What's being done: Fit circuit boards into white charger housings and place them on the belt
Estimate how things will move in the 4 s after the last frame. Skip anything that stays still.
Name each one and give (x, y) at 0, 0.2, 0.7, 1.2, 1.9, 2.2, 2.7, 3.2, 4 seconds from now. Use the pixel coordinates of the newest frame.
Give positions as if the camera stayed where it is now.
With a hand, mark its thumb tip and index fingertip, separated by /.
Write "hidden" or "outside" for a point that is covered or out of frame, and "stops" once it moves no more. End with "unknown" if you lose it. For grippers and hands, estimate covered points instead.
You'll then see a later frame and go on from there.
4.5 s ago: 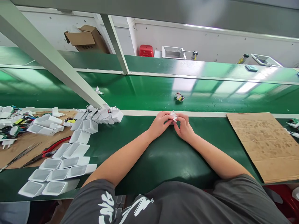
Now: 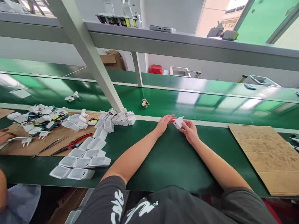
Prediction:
white charger with plug cap: (178, 123) (180, 122) (180, 122) (180, 122) (176, 125) (176, 126) (177, 125) (168, 117) (157, 106)
left hand: (171, 116)/(175, 116) (176, 122)/(178, 119) (177, 124)/(179, 119) (176, 125)/(179, 120) (180, 133)/(179, 120) (178, 133)/(178, 120) (178, 132)/(179, 118) (170, 123)/(170, 113) (164, 115)/(161, 104)
right hand: (182, 123)/(183, 122) (185, 121)/(185, 121) (184, 122)/(185, 122) (183, 123)/(186, 123) (179, 126)/(180, 125) (181, 125)/(182, 124) (184, 123)/(186, 123) (180, 125)/(182, 123) (177, 128)/(178, 127)

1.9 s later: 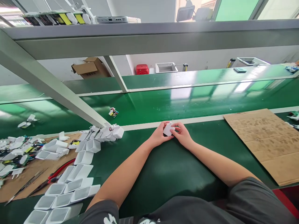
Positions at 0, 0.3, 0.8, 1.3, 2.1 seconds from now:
white charger with plug cap: (168, 129) (168, 130) (169, 129) (160, 121) (144, 112)
left hand: (174, 137)/(170, 123) (172, 137)/(170, 123) (172, 137)/(170, 120) (163, 127)/(160, 116) (153, 120)/(147, 109)

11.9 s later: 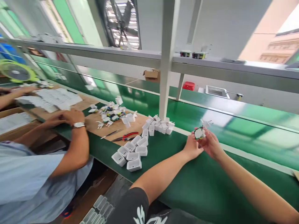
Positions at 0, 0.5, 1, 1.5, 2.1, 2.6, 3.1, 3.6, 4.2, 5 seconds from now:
white charger housing: hidden (202, 142) (202, 143) (209, 150) (209, 152) (204, 146) stops
circuit board with white plug cap: (200, 133) (213, 140) (213, 141) (214, 141) (216, 144) (211, 147) stops
left hand: (193, 148)/(198, 142) (205, 148)/(203, 139) (206, 150)/(204, 138) (211, 158)/(209, 143) (212, 159)/(208, 148) (208, 153)/(208, 143) stops
right hand: (204, 130)/(196, 128) (217, 139)/(211, 138) (217, 142)/(212, 138) (218, 140)/(212, 138) (220, 147)/(215, 140) (213, 155)/(213, 142) (212, 156)/(213, 142) (211, 156)/(212, 142) (211, 154)/(214, 140) (212, 153)/(213, 140)

